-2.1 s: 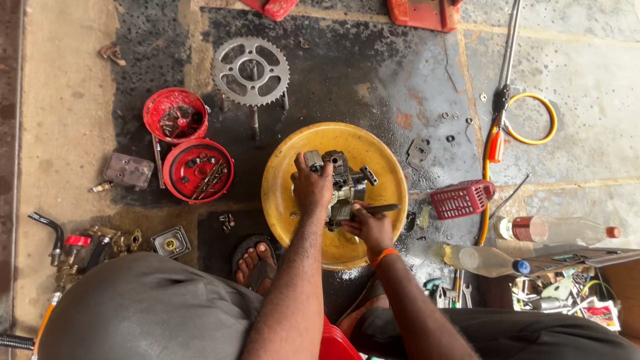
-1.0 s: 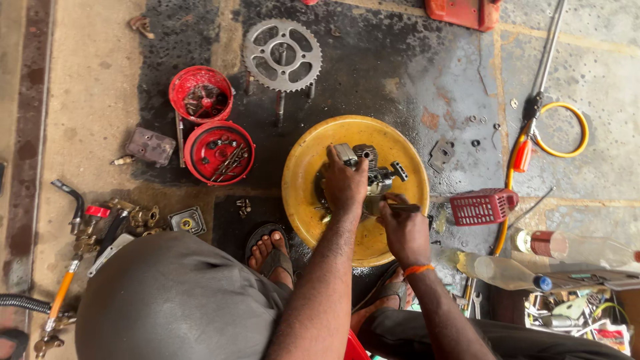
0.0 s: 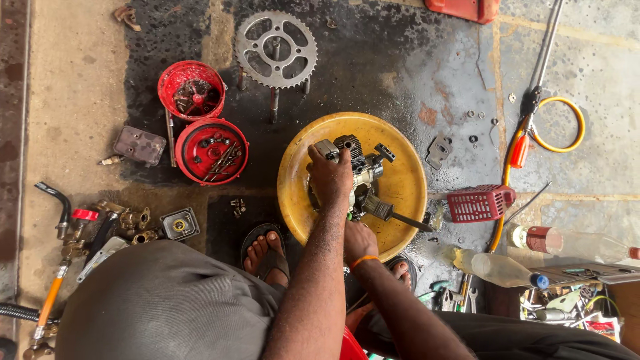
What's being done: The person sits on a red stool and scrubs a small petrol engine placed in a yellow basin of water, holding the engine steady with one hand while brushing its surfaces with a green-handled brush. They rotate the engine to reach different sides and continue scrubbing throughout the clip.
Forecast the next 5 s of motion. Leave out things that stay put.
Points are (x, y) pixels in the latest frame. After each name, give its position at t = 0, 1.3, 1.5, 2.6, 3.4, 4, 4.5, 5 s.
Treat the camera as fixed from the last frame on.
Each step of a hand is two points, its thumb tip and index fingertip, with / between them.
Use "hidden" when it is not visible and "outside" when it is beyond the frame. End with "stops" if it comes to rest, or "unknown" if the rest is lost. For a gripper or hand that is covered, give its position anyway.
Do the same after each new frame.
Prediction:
small petrol engine: (352, 175) (289, 189) (299, 157) (353, 173) (354, 179) (347, 183) (346, 176) (338, 172)
green toothbrush: (349, 217) (302, 237) (310, 206) (361, 227) (358, 227) (358, 232) (357, 222) (363, 217)
left hand: (345, 150)/(309, 146) (285, 160)/(256, 150) (299, 137)/(264, 128) (353, 147)/(313, 135) (355, 156)/(318, 143) (344, 160)/(310, 151) (339, 149)/(306, 140) (336, 159)/(298, 139)
right hand: (342, 233)/(345, 233) (306, 255)/(308, 240) (320, 230)/(319, 212) (371, 246)/(368, 230) (369, 245)/(369, 232) (366, 247)/(366, 234) (363, 229)/(365, 223) (371, 231)/(371, 222)

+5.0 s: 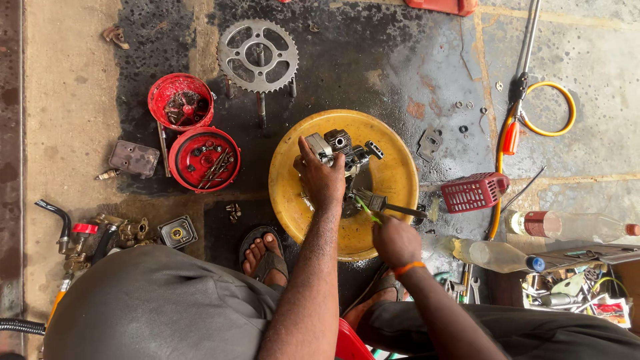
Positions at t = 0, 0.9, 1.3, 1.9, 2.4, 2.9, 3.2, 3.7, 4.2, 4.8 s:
small petrol engine: (339, 168) (339, 169) (340, 173) (329, 169) (327, 167) (327, 171) (328, 174) (331, 174) (328, 179) (350, 210)
green toothbrush: (369, 212) (347, 209) (347, 217) (337, 213) (335, 217) (335, 222) (337, 228) (337, 227) (358, 220) (381, 242)
left hand: (336, 155)/(296, 138) (332, 154)/(298, 139) (334, 159)/(300, 143) (324, 157)/(289, 142) (323, 153)/(287, 137) (321, 158)/(287, 144) (325, 159)/(289, 143) (328, 160)/(292, 144) (316, 166)/(278, 163) (325, 196)/(311, 215)
right hand: (378, 225)/(377, 217) (356, 229)/(355, 214) (357, 233)/(358, 227) (345, 230)/(344, 217) (340, 225)/(338, 217) (343, 236)/(343, 227) (343, 236)/(345, 230) (343, 236)/(345, 232) (370, 231)/(369, 228) (388, 262)/(390, 252)

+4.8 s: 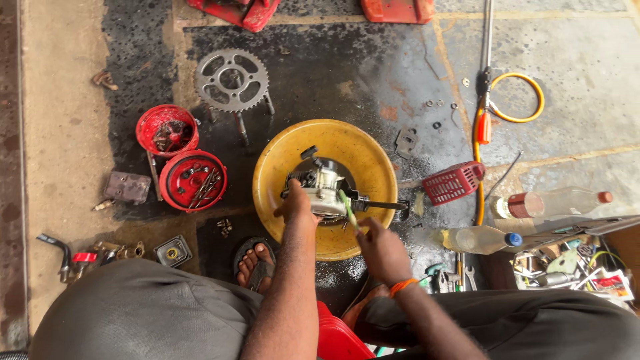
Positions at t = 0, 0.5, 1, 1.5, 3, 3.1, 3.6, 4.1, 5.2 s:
small petrol engine: (321, 190) (311, 192) (285, 188) (283, 185) (285, 184) (286, 185) (293, 174) (312, 183) (300, 171)
dark-handled paintbrush: (373, 204) (373, 204) (373, 204) (373, 204) (373, 204) (373, 204) (373, 204) (373, 204) (355, 189)
green toothbrush: (350, 213) (353, 224) (344, 210) (335, 206) (338, 198) (339, 200) (347, 219) stops
left hand: (292, 177)/(285, 200) (286, 181)/(295, 209) (298, 175)/(265, 219) (297, 172)/(288, 193) (299, 169)/(292, 196) (299, 170)/(291, 197) (299, 162)/(276, 201) (310, 182)/(312, 185) (306, 172)/(275, 186)
right hand: (357, 230)/(361, 223) (354, 242)/(359, 235) (334, 214)/(340, 220) (319, 209)/(326, 219) (322, 202)/(328, 210) (326, 208)/(334, 216) (342, 215)/(349, 218) (369, 197)/(369, 208) (335, 172)/(340, 168)

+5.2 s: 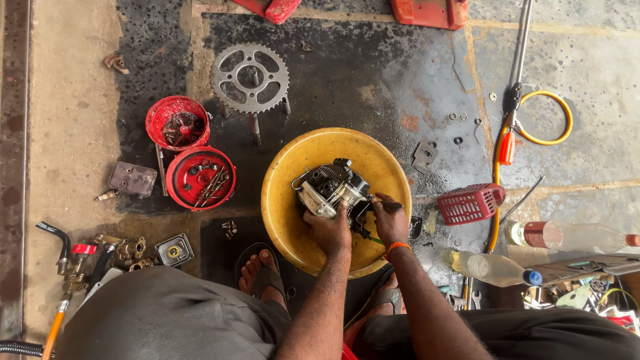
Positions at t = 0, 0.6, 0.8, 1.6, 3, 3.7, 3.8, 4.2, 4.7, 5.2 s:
small petrol engine: (332, 192) (338, 226) (330, 225) (312, 219) (318, 218) (319, 212) (320, 210) (319, 206) (322, 207) (322, 211)
dark-handled paintbrush: (381, 204) (420, 205) (414, 209) (364, 205) (374, 199) (379, 221) (361, 235) (401, 212) (394, 200) (382, 201)
left hand: (341, 195)/(301, 205) (320, 209)/(327, 225) (314, 209)/(321, 223) (290, 206)/(293, 222) (286, 204)/(289, 222) (287, 211)/(295, 226) (290, 209)/(300, 224) (292, 198)/(310, 213) (293, 198)/(310, 213) (295, 200)/(312, 219)
right hand: (372, 195)/(376, 190) (444, 215)/(429, 208) (428, 220)/(405, 210) (324, 219)/(325, 206) (344, 213)/(334, 204) (349, 225)/(345, 214) (338, 234)/(333, 219) (375, 216)/(371, 208) (365, 207)/(363, 200) (366, 213)/(361, 208)

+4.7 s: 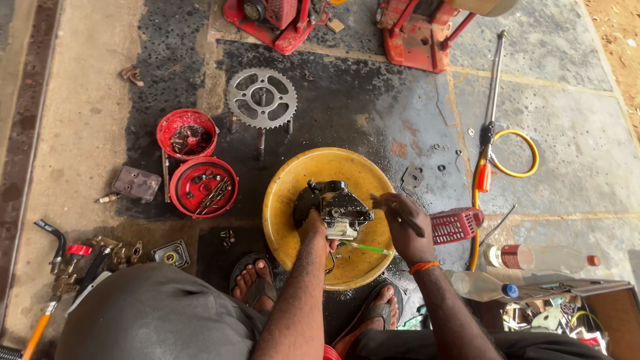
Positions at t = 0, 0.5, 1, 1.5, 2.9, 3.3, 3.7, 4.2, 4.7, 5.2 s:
small petrol engine: (340, 211) (341, 215) (342, 215) (341, 215) (332, 210) (331, 207) (333, 211) (334, 211) (332, 209) (323, 204)
dark-handled paintbrush: (398, 214) (388, 217) (375, 247) (407, 234) (347, 250) (366, 240) (359, 260) (359, 265) (403, 227) (353, 231)
left hand: (314, 201)/(327, 216) (316, 203)/(330, 223) (324, 201)/(341, 220) (314, 203)/(332, 218) (343, 211)/(299, 192) (341, 205)/(297, 189) (348, 208)/(300, 199) (346, 212)/(301, 200) (305, 194)/(328, 211) (296, 193)/(328, 212)
right hand: (387, 209)/(384, 202) (384, 216)/(379, 212) (373, 233)/(367, 223) (392, 226)/(390, 222) (350, 253)/(342, 242) (357, 245)/(350, 233) (351, 256)/(344, 246) (358, 255)/(349, 245) (383, 216)/(382, 212) (338, 223)/(343, 222)

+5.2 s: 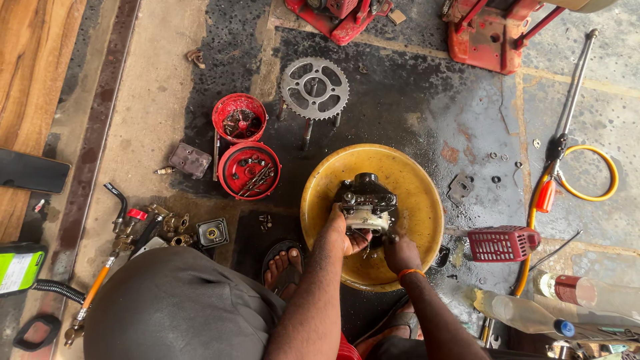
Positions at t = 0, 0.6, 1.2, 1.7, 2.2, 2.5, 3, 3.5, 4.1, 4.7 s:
small petrol engine: (366, 206) (368, 224) (359, 219) (368, 222) (376, 226) (384, 223) (391, 230) (373, 226) (364, 216) (364, 216)
dark-handled paintbrush: (393, 238) (390, 214) (388, 208) (396, 222) (436, 253) (441, 250) (418, 237) (411, 216) (404, 200) (401, 199)
left hand: (339, 190)/(369, 214) (359, 178)/(356, 180) (350, 173)/(349, 178) (354, 177)/(362, 179) (378, 196)/(347, 198) (382, 192)/(366, 197) (394, 183)/(385, 205) (381, 182)/(384, 197) (370, 172)/(368, 180) (369, 172)/(369, 183)
right hand: (378, 227)/(383, 227) (372, 207)/(373, 205) (362, 206)/(361, 205) (367, 216)/(366, 208) (414, 242)/(410, 238) (426, 237)/(426, 235) (410, 228)/(405, 234) (378, 217)/(380, 204) (382, 196)/(385, 189) (379, 196)/(385, 199)

